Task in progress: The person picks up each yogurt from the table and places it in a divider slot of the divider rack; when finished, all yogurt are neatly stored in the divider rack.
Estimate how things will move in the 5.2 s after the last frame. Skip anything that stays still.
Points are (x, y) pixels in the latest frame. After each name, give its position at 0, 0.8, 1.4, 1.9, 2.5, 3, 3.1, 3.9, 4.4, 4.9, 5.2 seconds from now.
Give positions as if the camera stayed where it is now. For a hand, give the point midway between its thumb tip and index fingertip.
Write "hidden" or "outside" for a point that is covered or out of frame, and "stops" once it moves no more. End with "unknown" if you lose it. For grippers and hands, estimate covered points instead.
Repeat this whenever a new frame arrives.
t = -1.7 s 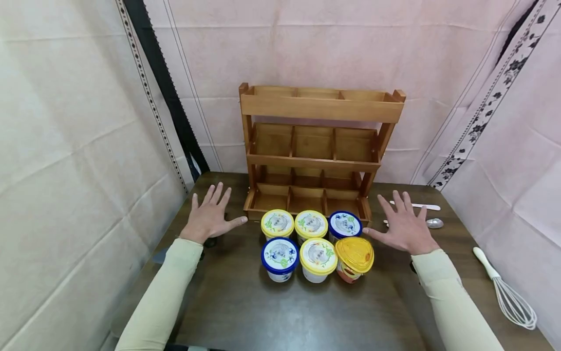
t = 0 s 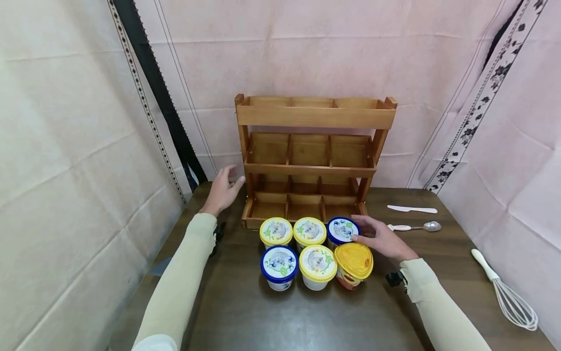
yogurt cup with blue lid: (343, 233) (343, 233) (344, 232) (341, 225) (346, 204) (345, 195) (346, 195) (339, 202) (338, 206) stops
left hand: (238, 171) (240, 148) stops
right hand: (350, 227) (347, 228) (347, 228) (346, 219) (352, 198) (353, 188) (352, 188) (345, 196) (344, 203) (345, 203) (349, 208)

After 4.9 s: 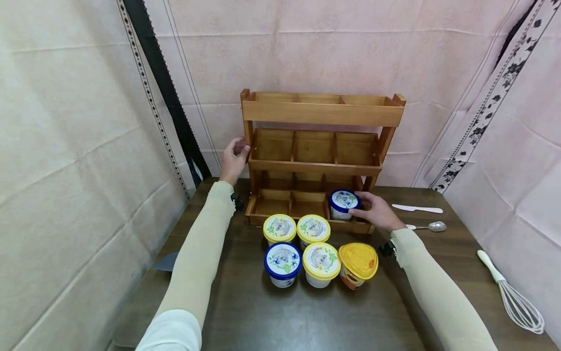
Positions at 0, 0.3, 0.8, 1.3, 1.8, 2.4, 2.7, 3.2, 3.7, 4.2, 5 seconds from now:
orange yogurt cup with golden lid: (358, 264) (358, 264) (358, 264) (358, 264) (358, 264) (357, 264) (359, 263) (363, 243) (359, 221) (350, 206) (328, 195)
right hand: (350, 201) (354, 207) (358, 220) (362, 239) (365, 253) (362, 258) (364, 255) (368, 236) (364, 215) (353, 201) (332, 189)

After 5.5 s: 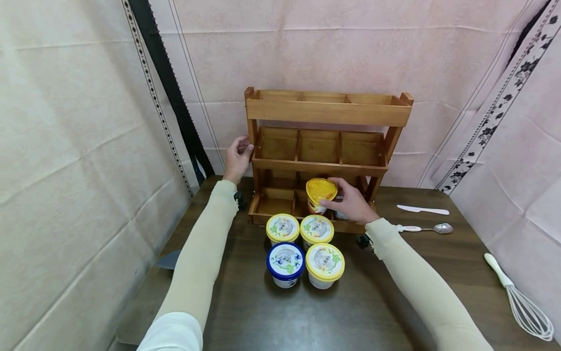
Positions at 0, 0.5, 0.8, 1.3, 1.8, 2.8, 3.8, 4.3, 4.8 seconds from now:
white yogurt cup with yellow lid: (316, 231) (316, 231) (316, 231) (316, 231) (316, 231) (316, 231) (316, 231) (317, 228) (317, 220)
right hand: (323, 190) (313, 194) (313, 192) (316, 188) (321, 193) (316, 226) (321, 232) (321, 226) (321, 217)

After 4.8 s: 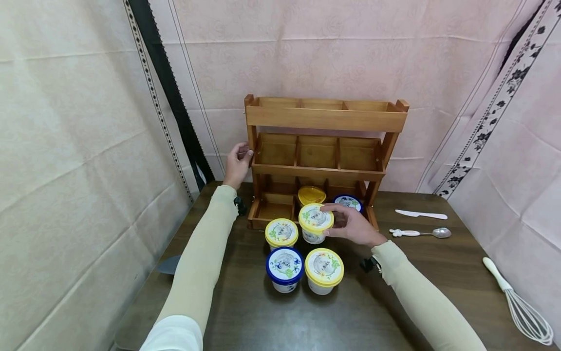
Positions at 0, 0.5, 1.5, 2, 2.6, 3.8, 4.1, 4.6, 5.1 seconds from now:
white yogurt cup with yellow lid: (316, 223) (309, 208) (280, 195) (272, 196) (271, 200) stops
right hand: (320, 220) (313, 206) (283, 193) (274, 194) (274, 198) (279, 196) (285, 199) (302, 213) (322, 237)

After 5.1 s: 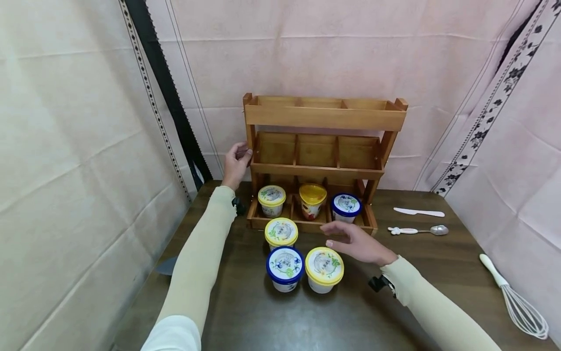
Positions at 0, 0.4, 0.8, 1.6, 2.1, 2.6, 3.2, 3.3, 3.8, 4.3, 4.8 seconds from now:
white yogurt cup with yellow lid: (323, 270) (323, 270) (323, 270) (326, 263) (329, 241) (333, 222) (338, 192) (340, 185) (350, 161) (357, 149) (360, 148)
right hand: (322, 236) (326, 252) (328, 266) (330, 260) (334, 238) (337, 218) (344, 189) (346, 183) (356, 158) (362, 144) (364, 145)

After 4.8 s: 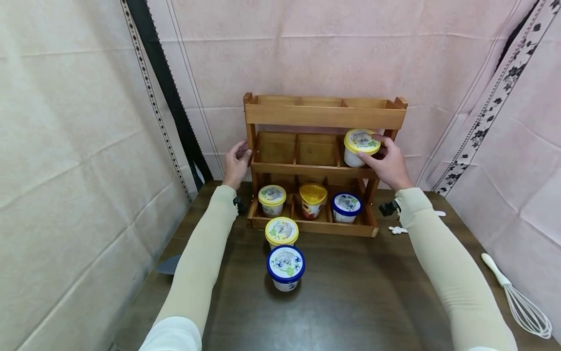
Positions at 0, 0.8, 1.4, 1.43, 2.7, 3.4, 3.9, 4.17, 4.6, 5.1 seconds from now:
yogurt cup with blue lid: (286, 268) (286, 268) (286, 268) (286, 268) (286, 268) (286, 268) (285, 271) (286, 270) (293, 260) (303, 234)
right hand: (364, 144) (366, 155) (370, 169) (369, 171) (307, 230) (291, 260) (290, 270) (291, 269) (298, 260) (310, 234)

